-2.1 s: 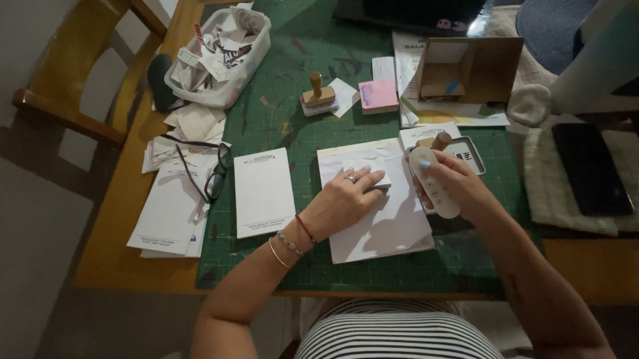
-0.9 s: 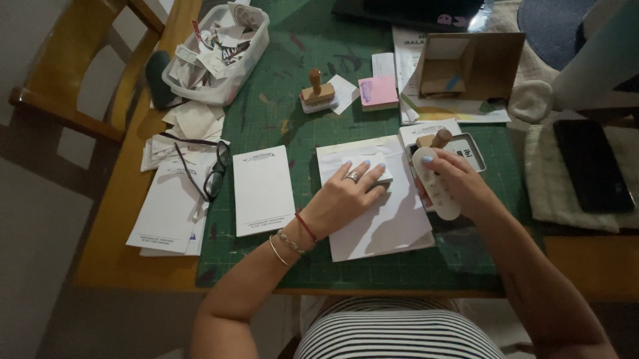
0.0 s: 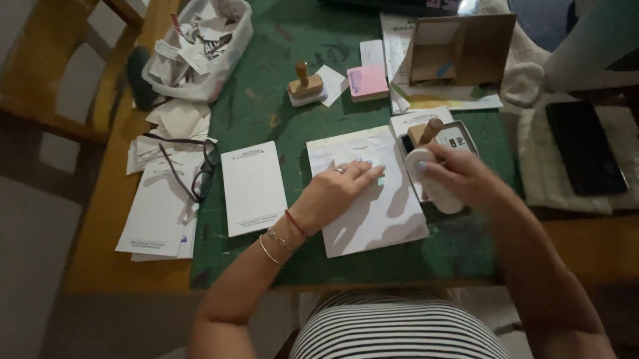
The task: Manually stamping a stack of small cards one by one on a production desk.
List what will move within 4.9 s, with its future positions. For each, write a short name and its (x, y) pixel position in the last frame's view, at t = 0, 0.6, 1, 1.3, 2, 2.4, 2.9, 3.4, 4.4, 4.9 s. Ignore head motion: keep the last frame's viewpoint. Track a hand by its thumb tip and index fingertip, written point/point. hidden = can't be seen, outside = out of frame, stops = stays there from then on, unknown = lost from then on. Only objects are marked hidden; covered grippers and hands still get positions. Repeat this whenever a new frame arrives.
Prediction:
white remote control: (433, 181) (497, 130) (507, 145) stops
left hand: (368, 186)/(381, 171) (362, 179)/(372, 164) (354, 169)/(368, 157) (352, 169)/(367, 157) (355, 161)/(362, 152) (356, 161)/(361, 152) (352, 159)/(361, 152) (352, 161)/(360, 149) (349, 159)/(361, 143) (353, 167)/(367, 160)
right hand: (423, 166)/(414, 159) (492, 133)/(499, 129) (410, 140)/(427, 119) (423, 137)/(429, 130) (423, 141)/(430, 127) (371, 183)/(371, 176) (372, 181)/(371, 176) (381, 184)/(382, 176) (386, 183)/(377, 182) (414, 157)/(413, 147)

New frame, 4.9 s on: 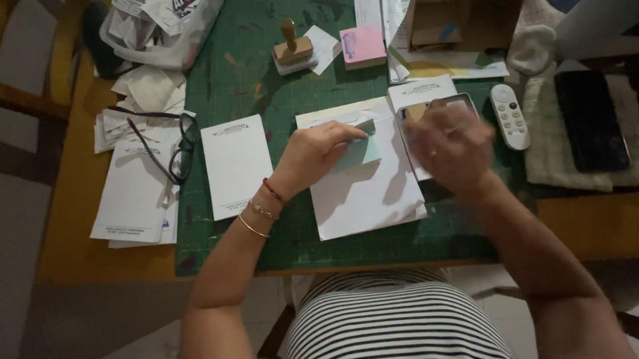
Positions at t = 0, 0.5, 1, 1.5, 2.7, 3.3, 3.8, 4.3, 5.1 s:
wooden-handled rubber stamp: (421, 116) (424, 117) (424, 119) (424, 117) (377, 182) (357, 156) (347, 153) stops
stack of small mint-green cards: (357, 148) (357, 145) (358, 150) (357, 149) (353, 144) (350, 136) (349, 135) (348, 133) (351, 127)
left hand: (346, 142)/(362, 134) (343, 137)/(359, 131) (347, 145)/(362, 140) (341, 147)/(355, 113) (337, 137)/(352, 138) (336, 133)/(352, 135) stops
right hand: (413, 130)/(412, 120) (424, 112)/(429, 100) (423, 113)/(431, 101) (419, 116)/(428, 99) (377, 174)/(364, 164) (365, 160)/(359, 147) (361, 160)/(349, 143) (359, 158)/(345, 141) (354, 160)/(345, 134)

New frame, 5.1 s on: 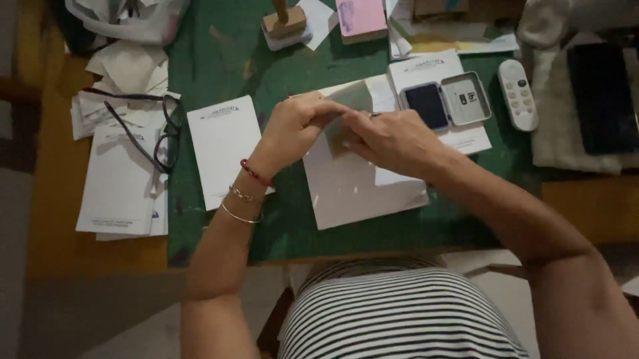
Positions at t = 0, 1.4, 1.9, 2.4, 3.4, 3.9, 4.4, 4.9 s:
wooden-handled rubber stamp: (345, 139) (433, 98) (433, 98) (433, 98) (433, 98) (433, 98) (433, 98) (433, 91)
stack of small mint-green cards: (349, 110) (357, 128) stops
left hand: (331, 114)/(349, 115) (350, 142)/(351, 142) (350, 145)/(351, 142) (350, 143)/(352, 141) (347, 146)/(350, 142) (349, 143)/(352, 139) (344, 132)/(353, 131) (338, 130)/(363, 125)

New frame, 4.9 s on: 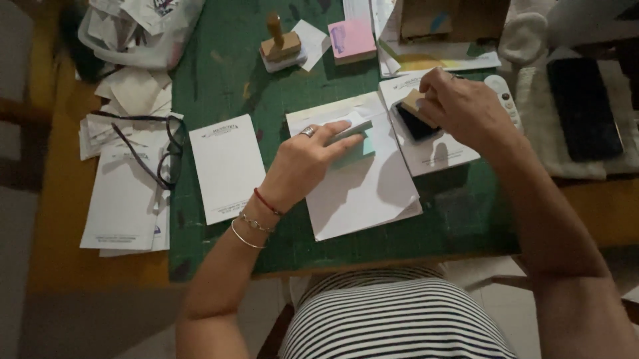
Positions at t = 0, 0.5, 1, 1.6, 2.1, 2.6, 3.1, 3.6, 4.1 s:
wooden-handled rubber stamp: (421, 103) (422, 107) (424, 105) (357, 153) (341, 154) (341, 155) (340, 152) (404, 158) (417, 182)
stack of small mint-green cards: (351, 142) (352, 141) (349, 146) (344, 140) (343, 135) (343, 131) (346, 130) (349, 143) (349, 145)
left hand: (333, 142)/(357, 137) (334, 141)/(357, 136) (335, 145)/(337, 120) (337, 132)/(344, 112) (339, 132)/(344, 112) (337, 127)/(342, 104) (332, 131)/(339, 104) (328, 138)/(343, 140) (329, 141)/(342, 140)
right hand: (420, 102)/(426, 89) (420, 96)/(428, 92) (427, 100)/(440, 87) (369, 158)/(359, 143) (353, 163)/(343, 145) (346, 158)/(346, 147) (348, 156)/(347, 143) (399, 150)/(376, 138) (408, 177)/(378, 165)

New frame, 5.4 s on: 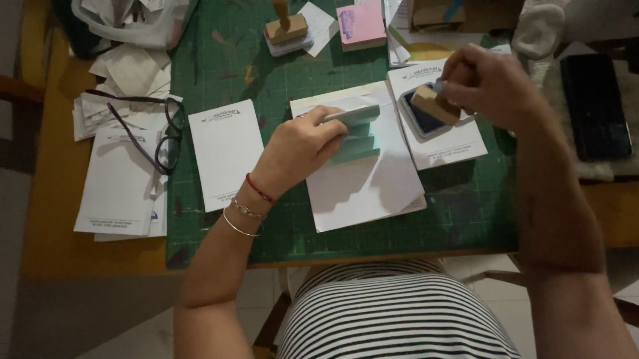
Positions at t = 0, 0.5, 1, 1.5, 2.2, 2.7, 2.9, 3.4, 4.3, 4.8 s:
wooden-handled rubber stamp: (440, 99) (429, 102) (433, 96) (431, 103) (433, 104) (431, 102) (431, 100) (429, 101) (394, 130) (356, 146)
stack of small mint-green cards: (354, 137) (354, 134) (359, 128) (356, 132) (358, 130) (358, 129) (358, 127) (358, 125) (354, 121) (350, 115)
left hand: (341, 136)/(340, 135) (342, 135)/(339, 131) (338, 127)/(345, 121) (336, 125)/(344, 128) (343, 150)/(347, 127) (342, 151)/(358, 117) (343, 150)/(362, 111) (337, 137)/(361, 109) (335, 141)/(353, 98) (337, 140)/(356, 96)
right hand: (443, 93)/(445, 78) (431, 91)/(443, 89) (431, 88)/(446, 84) (426, 94)/(443, 87) (432, 92)/(446, 85) (427, 94)/(445, 85) (429, 90)/(445, 87) (430, 100)/(442, 85) (409, 130)/(404, 108) (362, 154)/(361, 137)

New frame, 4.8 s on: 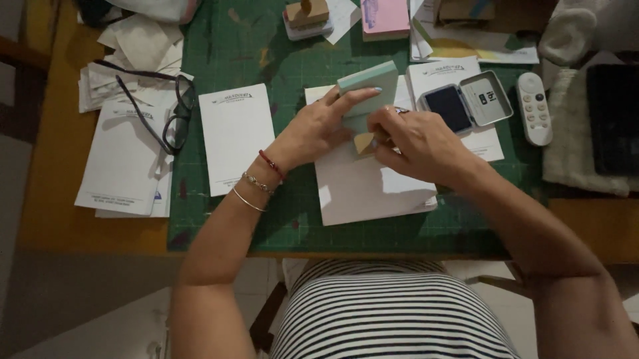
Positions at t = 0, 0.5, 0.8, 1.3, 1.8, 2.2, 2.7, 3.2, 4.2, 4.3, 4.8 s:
wooden-handled rubber stamp: (371, 140) (368, 143) (367, 139) (466, 107) (460, 96) (453, 100) (453, 101) (454, 101) (455, 101) (451, 103) (456, 91)
stack of small mint-green cards: (367, 108) (368, 105) (374, 111) (376, 129) (376, 127) (377, 124) (377, 127) (377, 128) (373, 120) stops
left hand: (351, 133)/(376, 88) (348, 123)/(375, 89) (356, 108)/(386, 98) (357, 123)/(369, 121) (355, 123)/(367, 118) (359, 132)/(366, 119) (367, 147)/(368, 118) (359, 130)/(370, 118) (351, 131)/(366, 111) (352, 132)/(367, 109) (348, 130)/(367, 108)
right hand: (377, 149)/(377, 131) (373, 142)/(374, 129) (370, 142)/(377, 131) (481, 93)/(498, 86) (457, 80)/(483, 78) (451, 83)/(472, 87) (452, 83)/(474, 83) (452, 84)/(475, 84) (454, 83)/(478, 87) (451, 84)/(473, 89) (452, 79)/(479, 75)

